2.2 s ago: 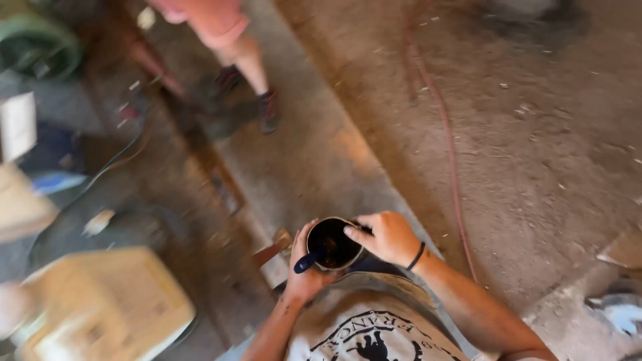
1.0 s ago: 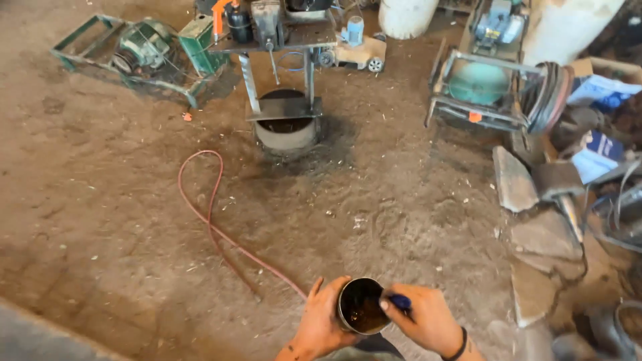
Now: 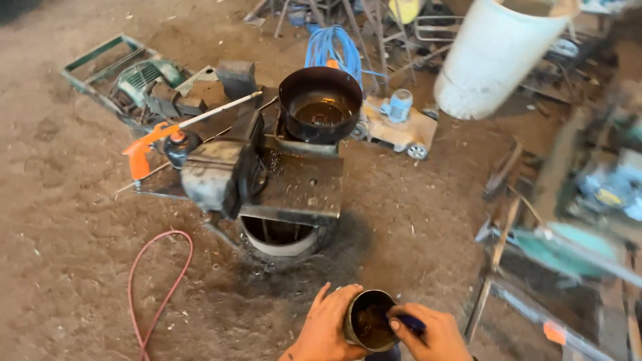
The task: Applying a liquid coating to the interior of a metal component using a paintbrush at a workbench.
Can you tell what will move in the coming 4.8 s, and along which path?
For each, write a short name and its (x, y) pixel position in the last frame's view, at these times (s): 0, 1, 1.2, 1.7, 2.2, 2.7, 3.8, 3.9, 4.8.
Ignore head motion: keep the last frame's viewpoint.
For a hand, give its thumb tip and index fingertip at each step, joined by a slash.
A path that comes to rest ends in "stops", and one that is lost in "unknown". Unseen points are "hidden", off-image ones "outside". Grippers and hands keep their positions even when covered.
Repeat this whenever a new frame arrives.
small metal cup with spout: (372, 321) (298, 172) (295, 170) (296, 165) stops
blue-handled paintbrush: (397, 318) (315, 84) (325, 92) (321, 87) (318, 82) (311, 80) (319, 88) (314, 84) (318, 88)
left hand: (374, 345)/(364, 290) (316, 182)/(274, 175) (316, 177)/(271, 179) (343, 148)/(328, 157) (355, 130)/(341, 120) (359, 133)/(341, 120) (353, 132)/(340, 119) stops
right hand: (391, 320)/(390, 314) (322, 86)/(320, 89) (327, 95)/(329, 90) (328, 92)/(325, 87) (321, 82)/(322, 77) (316, 81)/(319, 77) (327, 90)/(327, 85) stops

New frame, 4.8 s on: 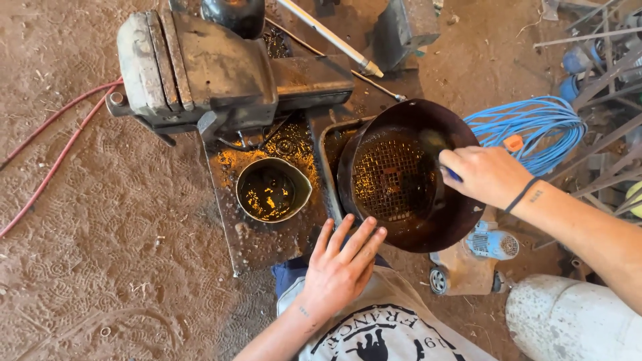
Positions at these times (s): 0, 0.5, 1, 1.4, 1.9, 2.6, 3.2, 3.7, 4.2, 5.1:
blue-handled paintbrush: (442, 160) (445, 163) (446, 149) (386, 181) (416, 158) (397, 167) (408, 204) (421, 205) (422, 220) (432, 159)
right hand: (446, 173)/(453, 166) (450, 177)/(457, 179) (449, 159)/(456, 161) (388, 189)/(396, 191) (410, 159)/(417, 158) (390, 167)/(389, 164) (408, 209)/(413, 211) (427, 217)/(427, 216) (418, 227)/(431, 228) (435, 163)/(443, 165)

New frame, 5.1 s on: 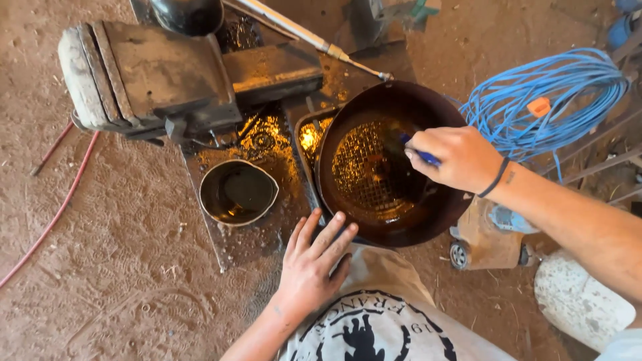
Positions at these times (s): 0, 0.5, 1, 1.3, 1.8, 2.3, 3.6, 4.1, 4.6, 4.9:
blue-handled paintbrush: (409, 146) (419, 151) (413, 165) (407, 191) (408, 169) (409, 151) (365, 194) (385, 196) (391, 182) (387, 142)
left hand: (348, 254)/(354, 227) (349, 254)/(354, 227) (350, 258)/(353, 227) (351, 256)/(358, 225) (351, 260)/(356, 227) (350, 258)/(354, 227) (347, 241)/(356, 223) (364, 234)/(347, 216) (360, 233)/(343, 214) (359, 233)/(342, 214)
right hand: (412, 151)/(421, 153) (418, 158)/(423, 162) (413, 175)/(421, 181) (419, 213)/(421, 210) (409, 181)/(407, 168) (411, 161)/(414, 161) (368, 201)/(375, 202) (384, 210)/(395, 204) (393, 183)/(400, 189) (386, 139)/(390, 147)

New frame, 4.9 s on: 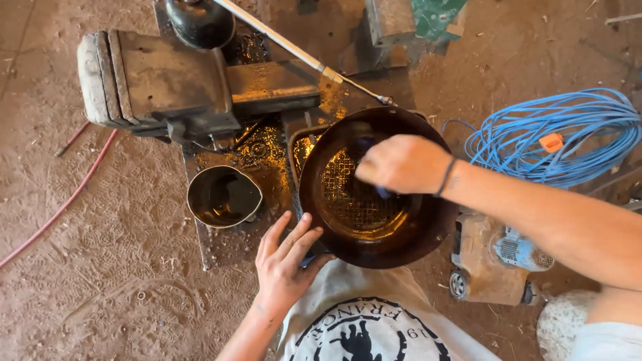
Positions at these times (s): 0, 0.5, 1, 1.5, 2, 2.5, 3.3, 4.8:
small metal cup with spout: (224, 197) (230, 195) (266, 244) (255, 233) (244, 215) stops
blue-handled paintbrush: (371, 165) (425, 214) (318, 258) (353, 231) (364, 189) (395, 164) (358, 174) (439, 180)
left hand: (334, 251)/(319, 230) (268, 220)/(185, 193) (285, 262)/(242, 233) (279, 251)/(214, 221) (270, 237)/(199, 209) (296, 274)/(274, 276) (328, 262)/(330, 249) (319, 266)/(327, 246)
right hand: (370, 163)/(373, 171) (450, 210)/(445, 205) (321, 280)/(321, 261) (368, 254)/(381, 230) (347, 181)/(353, 183) (396, 173)/(391, 181) (363, 186)/(363, 189) (441, 178)/(451, 183)

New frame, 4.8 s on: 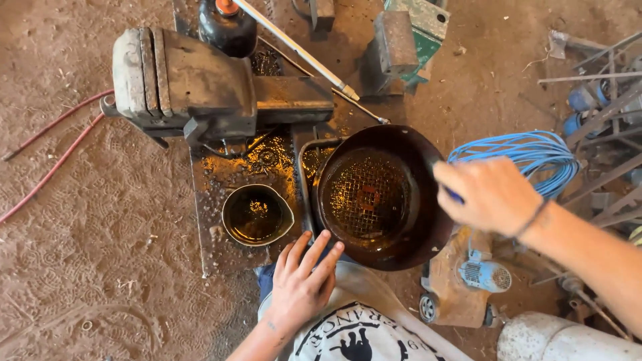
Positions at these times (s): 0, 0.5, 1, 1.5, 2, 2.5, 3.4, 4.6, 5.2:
blue-handled paintbrush: (444, 185) (386, 150) (446, 189) (461, 193) (451, 226) (449, 237) (415, 171) (367, 185) (357, 213)
left hand: (331, 265)/(341, 245) (329, 267)/(341, 246) (330, 265)/(340, 241) (329, 266)/(340, 243) (329, 264)/(339, 241) (327, 263)/(338, 242) (327, 261)/(338, 241) (339, 282)/(329, 242) (330, 284)/(327, 241)
right hand: (446, 183)/(455, 188) (379, 155)/(384, 154) (438, 195)/(440, 195) (459, 186)/(460, 187) (436, 232)/(460, 233) (433, 241)/(455, 249) (417, 179)/(422, 188) (355, 184)/(363, 186) (362, 229)/(361, 228)

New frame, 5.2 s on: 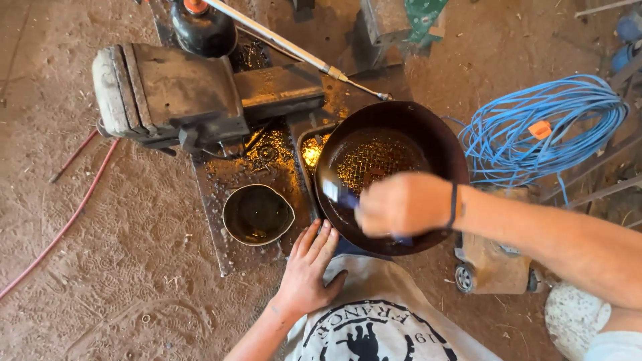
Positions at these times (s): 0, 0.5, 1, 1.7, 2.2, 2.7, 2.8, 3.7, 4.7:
small metal cup with spout: (258, 215) (258, 215) (258, 215) (256, 211) (351, 294) (343, 297) (319, 290) (270, 247) (270, 245)
blue-handled paintbrush: (356, 204) (359, 194) (372, 202) (493, 151) (422, 278) (394, 292) (402, 271) (371, 167) (366, 185)
left hand: (344, 272)/(336, 232) (345, 275)/(335, 230) (349, 270)/(335, 232) (290, 211)/(217, 228) (379, 299)/(331, 289) (368, 312)/(316, 289) (345, 299)/(288, 283) (306, 262)/(229, 248) (306, 259)/(228, 247)
right hand: (363, 220)/(362, 218) (363, 212)/(372, 211) (380, 220)/(389, 217) (530, 157)/(524, 141) (454, 294)/(444, 280) (396, 297)/(390, 290) (433, 278)/(420, 264) (382, 180)/(385, 178) (358, 186)/(369, 190)

